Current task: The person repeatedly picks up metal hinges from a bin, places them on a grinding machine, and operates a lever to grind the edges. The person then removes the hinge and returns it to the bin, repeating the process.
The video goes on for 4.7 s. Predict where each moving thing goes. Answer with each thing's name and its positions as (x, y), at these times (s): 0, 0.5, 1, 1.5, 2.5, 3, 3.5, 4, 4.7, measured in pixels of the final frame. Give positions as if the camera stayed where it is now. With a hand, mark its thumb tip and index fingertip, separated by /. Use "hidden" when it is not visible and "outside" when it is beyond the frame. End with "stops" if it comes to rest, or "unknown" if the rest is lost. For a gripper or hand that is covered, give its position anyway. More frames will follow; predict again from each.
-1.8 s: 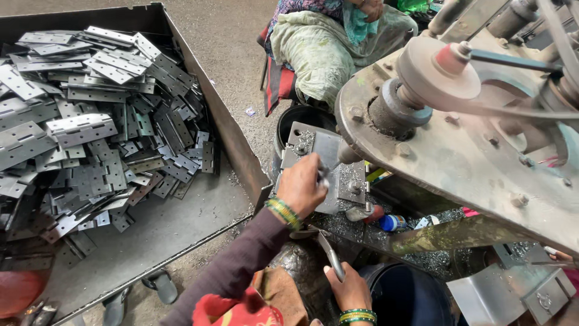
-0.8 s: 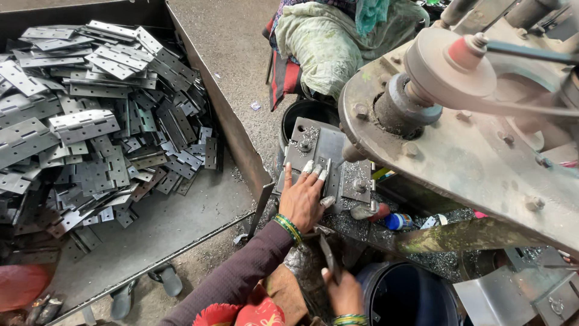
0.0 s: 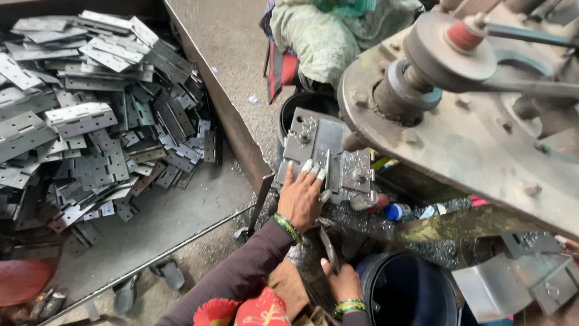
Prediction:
metal machine lever: (329, 248) (326, 249) (328, 247) (333, 243) (335, 244) (327, 250) (339, 248) (339, 240) (334, 244)
steel hinge: (327, 170) (324, 168) (327, 159) (327, 150) (328, 142) (330, 139) hidden hidden hidden
steel hinge: (210, 147) (210, 147) (210, 147) (210, 147) (210, 147) (210, 147) (210, 147) (210, 147) (220, 179)
left hand: (317, 199)/(319, 179) (317, 191)/(317, 173) (317, 183)/(322, 162) (318, 172)/(319, 163) (318, 161)/(319, 162) (324, 172)/(323, 166) (316, 203)/(316, 177) (221, 161)/(199, 153) (221, 186)/(217, 175)

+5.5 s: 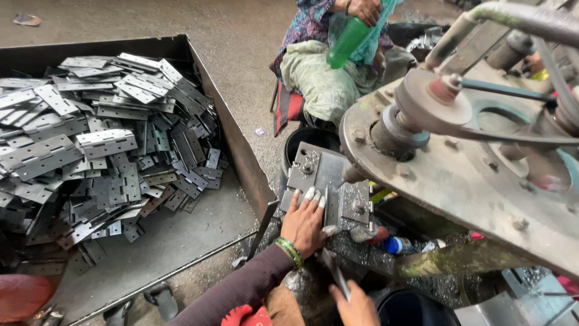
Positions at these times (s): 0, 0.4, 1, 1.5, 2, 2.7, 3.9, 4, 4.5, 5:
metal machine lever: (336, 273) (328, 279) (324, 281) (330, 274) (335, 273) (330, 274) (334, 272) (335, 275) (336, 272) (328, 279)
steel hinge: (326, 206) (329, 200) (330, 203) (330, 192) (330, 184) (332, 172) (343, 194) (332, 200) (328, 208) (329, 203)
left hand: (333, 231)/(321, 198) (330, 221)/(324, 194) (319, 223)/(321, 198) (321, 212)/(325, 192) (322, 202)/(324, 187) (324, 191)/(326, 178) (335, 214)/(336, 201) (334, 221)/(337, 209) (332, 229)/(323, 196) (332, 221)/(323, 191)
right hand: (331, 288)/(341, 288) (324, 292)/(335, 296) (321, 292)/(333, 297) (332, 283)/(339, 290) (337, 285)/(340, 292) (332, 285)/(337, 291) (332, 283)/(340, 294) (331, 284)/(339, 295) (333, 282)/(343, 288) (322, 288)/(333, 295)

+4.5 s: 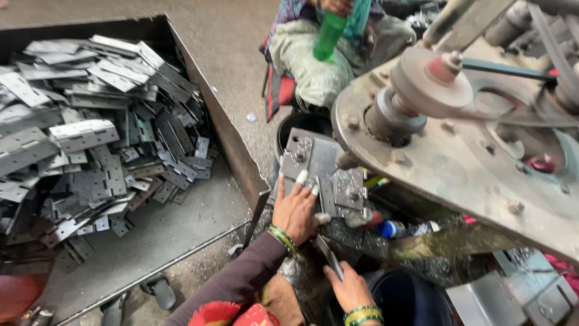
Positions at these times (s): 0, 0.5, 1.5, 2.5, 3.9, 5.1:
steel hinge: (321, 196) (321, 191) (322, 180) (323, 167) (323, 159) hidden
left hand: (325, 217)/(315, 184) (325, 209)/(316, 179) (316, 197)/(317, 175) (311, 186)/(317, 170) (312, 185)/(314, 170) (196, 201)/(203, 178)
right hand: (327, 269)/(338, 274) (317, 275)/(328, 281) (320, 276)/(331, 284) (324, 276)/(333, 281) (322, 275)/(334, 277) (327, 272)/(335, 273)

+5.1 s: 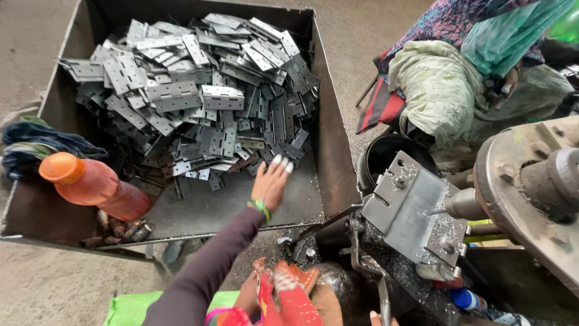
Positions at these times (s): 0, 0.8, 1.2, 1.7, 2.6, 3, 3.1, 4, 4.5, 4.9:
metal machine lever: (382, 290) (377, 296) (375, 297) (382, 293) (374, 297) (381, 297) (381, 297) (371, 298) (368, 295) (384, 300)
steel hinge: hidden (304, 189) (403, 231) (409, 224) (412, 222) (409, 215) (412, 212) (417, 200) (419, 188) (415, 216)
left hand: (281, 184)/(294, 166) (303, 191)/(307, 184) (387, 243)/(402, 236) (408, 246)/(404, 219) (400, 238)/(406, 211) (398, 234)/(403, 211) (400, 233)/(404, 210) (403, 215)/(412, 197) (411, 206)/(415, 192) (402, 246)/(409, 211)
right hand: (374, 303)/(381, 309) (369, 310)/(374, 314) (367, 309)/(376, 314) (373, 305)/(382, 313) (366, 304)/(372, 321) (373, 308)/(380, 321) (372, 308)/(380, 325) (363, 302)/(371, 319) (360, 303)/(362, 321) (377, 308)/(384, 317)

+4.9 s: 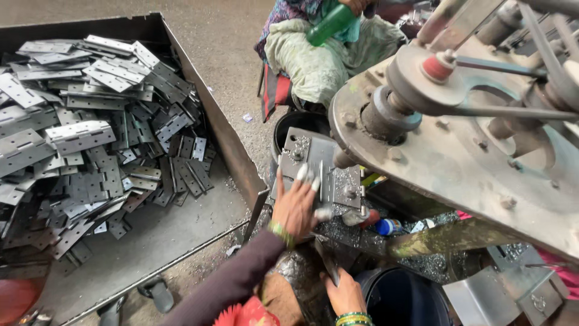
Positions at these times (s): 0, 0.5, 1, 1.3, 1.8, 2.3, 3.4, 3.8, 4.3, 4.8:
steel hinge: (321, 181) (333, 193) (318, 194) (320, 188) (319, 188) (315, 186) (318, 165) (320, 159) (321, 158) hidden
left hand: (321, 212)/(316, 179) (325, 205)/(322, 193) (327, 219)/(320, 192) (326, 208)/(313, 180) (319, 213)/(312, 182) (313, 208)/(310, 181) (310, 186)/(313, 167) (312, 177)/(315, 164) (312, 192)/(313, 178) (276, 231)/(282, 216)
right hand: (324, 273)/(333, 277) (324, 273)/(335, 285) (322, 273)/(332, 279) (327, 269)/(336, 274) (322, 272)/(332, 278) (312, 276)/(319, 287) (312, 274)/(323, 287) (319, 274)/(331, 284) (319, 278)/(329, 283) (320, 269)/(329, 270)

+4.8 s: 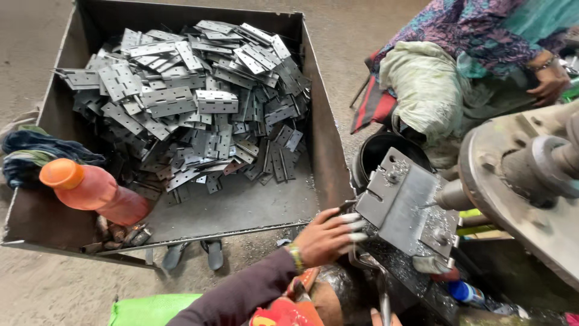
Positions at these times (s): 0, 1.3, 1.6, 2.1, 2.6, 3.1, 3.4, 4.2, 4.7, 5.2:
steel hinge: hidden (276, 205) (276, 204) (275, 202) (386, 214) (411, 233) (401, 226) (405, 217) (404, 220) (402, 221)
left hand: (348, 244)/(360, 232) (269, 209)/(270, 188) (268, 212)/(266, 185) (273, 211)/(268, 200) (380, 228)/(372, 210) (400, 258)/(409, 232) (395, 252)/(406, 237) (392, 241)/(399, 211) (389, 244)/(393, 222) (387, 244)/(393, 221)
right hand: (370, 299)/(377, 304) (369, 304)/(376, 308) (371, 306)/(377, 310) (370, 310)/(376, 314) (369, 309)/(374, 316) (369, 307)/(374, 311) (367, 308)/(380, 304) (366, 301)/(375, 310) (371, 301)/(380, 312) (376, 303)/(386, 313)

